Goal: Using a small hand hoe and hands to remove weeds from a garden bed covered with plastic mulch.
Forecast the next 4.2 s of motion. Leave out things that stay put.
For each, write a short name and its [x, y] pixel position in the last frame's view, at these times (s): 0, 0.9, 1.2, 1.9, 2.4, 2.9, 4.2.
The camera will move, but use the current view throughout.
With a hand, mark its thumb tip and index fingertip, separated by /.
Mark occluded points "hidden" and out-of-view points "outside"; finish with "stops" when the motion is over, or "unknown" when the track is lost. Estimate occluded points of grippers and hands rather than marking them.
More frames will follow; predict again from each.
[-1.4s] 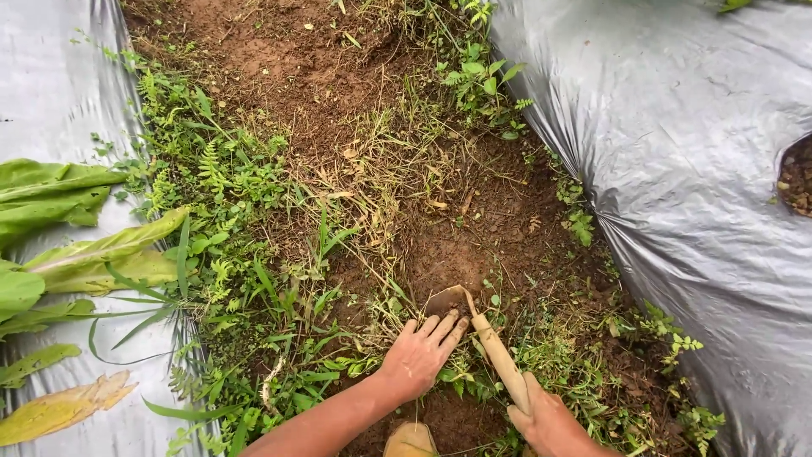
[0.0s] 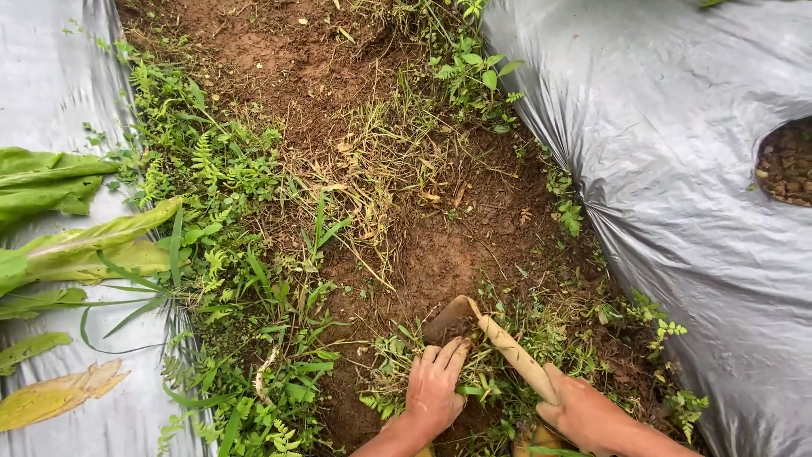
small hand hoe with wooden handle: [500, 339] [599, 283] [559, 310] [538, 282] [539, 283] [527, 247] [465, 138]
clump of uprooted weeds: [419, 368] [495, 285] stops
left hand: [453, 394]/[464, 342] [537, 366]/[481, 314] [543, 340]/[487, 335] [530, 349]/[505, 318] [500, 330]/[478, 290] [465, 320]/[457, 294] [387, 278]/[388, 255]
right hand: [537, 408]/[545, 377] [598, 367]/[622, 356] [579, 387]/[595, 379] [548, 353]/[566, 338] [546, 352]/[565, 341] [536, 314]/[561, 310] [442, 209]/[449, 209]

